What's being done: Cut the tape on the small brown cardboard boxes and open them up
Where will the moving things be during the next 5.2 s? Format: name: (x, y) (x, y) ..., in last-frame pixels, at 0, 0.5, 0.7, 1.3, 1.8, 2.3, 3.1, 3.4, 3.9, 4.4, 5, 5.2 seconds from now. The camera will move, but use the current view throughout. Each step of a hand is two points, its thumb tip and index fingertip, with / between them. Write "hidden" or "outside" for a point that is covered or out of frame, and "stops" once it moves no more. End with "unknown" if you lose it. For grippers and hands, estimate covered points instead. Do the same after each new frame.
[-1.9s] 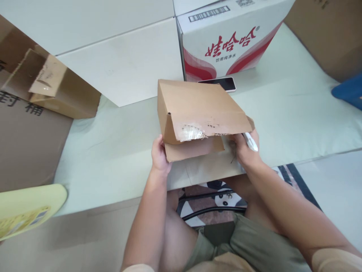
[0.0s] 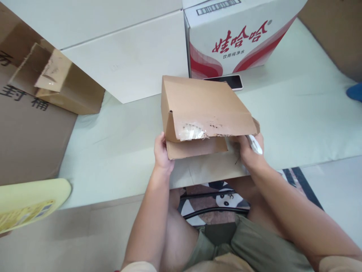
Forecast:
white utility knife: (254, 143) (254, 143) (254, 143) (254, 143) (253, 146) (251, 145) (250, 145) (250, 145) (250, 145) (250, 145) (249, 146) (248, 148)
right hand: (237, 131)/(235, 122) (237, 130)/(234, 122) (237, 130)/(234, 122) (236, 131)/(233, 124) (233, 133)/(234, 123) (230, 134)/(233, 121) (230, 133)/(235, 120) (231, 133)/(236, 120) (230, 134)/(235, 120) stops

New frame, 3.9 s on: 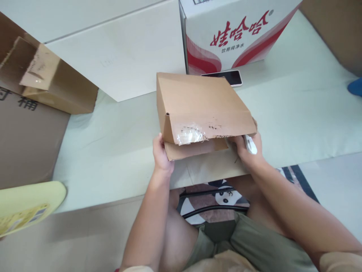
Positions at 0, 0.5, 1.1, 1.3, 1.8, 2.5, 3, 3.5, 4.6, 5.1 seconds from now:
small brown cardboard box: (202, 114) (202, 115) (202, 115) (201, 114) (201, 114) (200, 112) (200, 111) (200, 111) (208, 116) (195, 111)
white utility knife: (250, 144) (250, 143) (249, 145) (247, 147) (249, 145) (248, 143) (248, 143) (252, 141) hidden (269, 132)
left hand: (159, 132)/(170, 135) (160, 132)/(171, 136) (160, 133)/(171, 136) (160, 133)/(170, 137) (158, 132)/(172, 134) (171, 139)/(178, 134) (167, 137)/(175, 136) (170, 139)/(175, 141) (190, 152)/(188, 153) (169, 137)/(171, 133)
right hand: (229, 133)/(234, 118) (229, 132)/(234, 121) (229, 133)/(233, 123) (228, 134)/(231, 126) (228, 134)/(233, 124) (231, 134)/(233, 134) (231, 134)/(233, 130) (236, 133)/(239, 124) unknown

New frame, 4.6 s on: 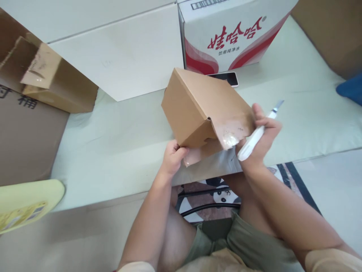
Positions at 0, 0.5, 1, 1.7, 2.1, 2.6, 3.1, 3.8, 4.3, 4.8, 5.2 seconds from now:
small brown cardboard box: (206, 115) (194, 110) (200, 111) (215, 133) (227, 152) (212, 136) (222, 144) (196, 128) (174, 121) (212, 130) (217, 136)
white utility knife: hidden (263, 130) (250, 130) (279, 134) (305, 138) (297, 154) (271, 139) (238, 138) (214, 145) (268, 165) (267, 155)
left hand: (188, 149)/(186, 150) (168, 135)/(170, 132) (176, 141)/(175, 138) (164, 136)/(159, 135) (177, 142)/(175, 134) (167, 127)/(167, 129) (204, 164)/(200, 161) (185, 143)/(167, 140) (141, 134)/(136, 138) (178, 148)/(186, 151) (193, 149)/(197, 128)

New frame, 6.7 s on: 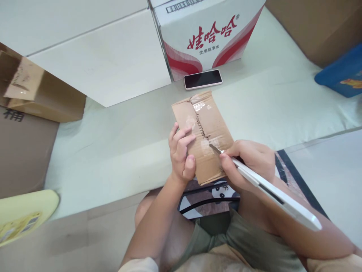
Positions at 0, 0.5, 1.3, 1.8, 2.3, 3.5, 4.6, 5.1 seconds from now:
white utility knife: (265, 186) (289, 179) (262, 174) (262, 173) (259, 176) (259, 176) (270, 177) (266, 173)
right hand: (221, 153)/(229, 164) (236, 158)/(246, 172) (219, 147)/(227, 154) (221, 145)/(228, 153) (219, 148)/(228, 156) (219, 148)/(227, 157) (224, 153)/(234, 162) (234, 151)/(241, 153)

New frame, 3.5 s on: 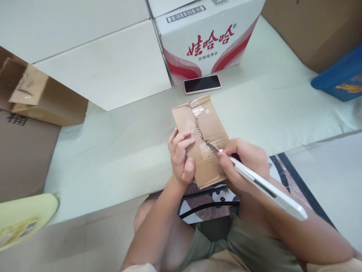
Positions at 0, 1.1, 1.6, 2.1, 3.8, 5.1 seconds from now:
white utility knife: (257, 181) (268, 182) (264, 177) (264, 176) stops
right hand: (218, 152)/(226, 161) (223, 158)/(234, 166) (233, 156)/(240, 157) (231, 157)/(237, 158) (229, 159)/(236, 161) (229, 160)/(237, 161)

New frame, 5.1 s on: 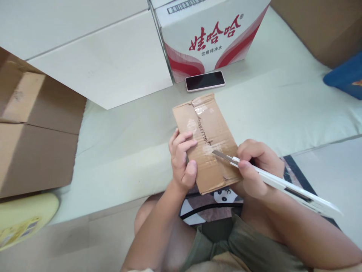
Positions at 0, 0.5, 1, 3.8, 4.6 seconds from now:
small brown cardboard box: (206, 144) (207, 144) (207, 144) (207, 134) (213, 134)
white utility knife: (275, 182) (276, 182) (276, 182) (273, 186) (281, 118)
left hand: (194, 161)/(197, 145) (194, 161)/(197, 144) (194, 161)/(198, 144) (203, 169)/(189, 139) (195, 161)/(189, 138)

